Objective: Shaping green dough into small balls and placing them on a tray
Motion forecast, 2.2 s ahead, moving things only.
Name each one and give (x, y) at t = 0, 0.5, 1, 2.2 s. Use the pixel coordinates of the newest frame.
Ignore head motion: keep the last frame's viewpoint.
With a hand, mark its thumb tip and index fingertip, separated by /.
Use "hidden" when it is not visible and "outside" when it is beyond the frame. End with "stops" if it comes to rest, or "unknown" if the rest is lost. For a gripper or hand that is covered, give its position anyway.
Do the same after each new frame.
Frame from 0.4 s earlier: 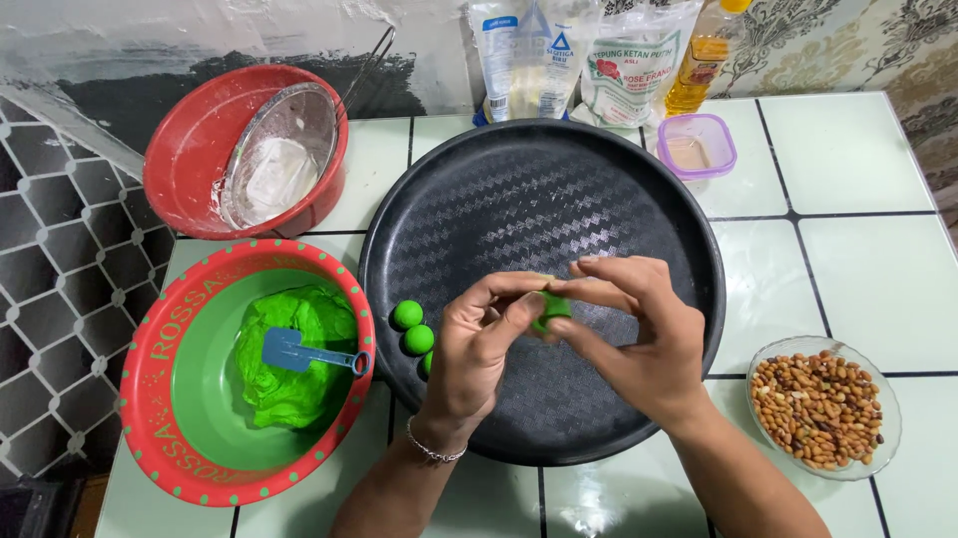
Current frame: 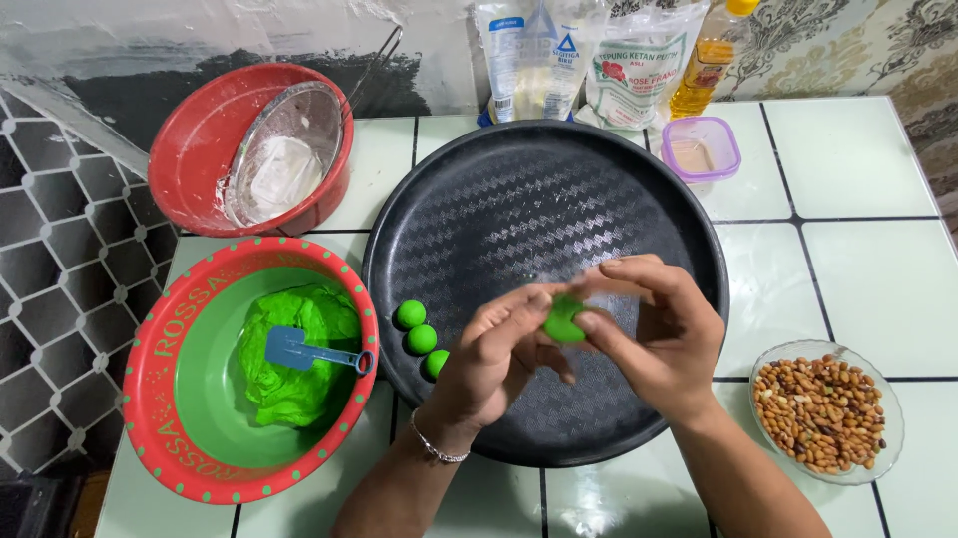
small green dough ball: (564, 318) (550, 303) (557, 305) (568, 301)
left hand: (546, 301)/(582, 290) (513, 282)/(532, 253) (551, 305)/(547, 267) (550, 301)/(564, 265)
right hand: (576, 317)/(607, 269) (564, 302)/(582, 265) (561, 317)/(591, 252) (575, 287)/(614, 231)

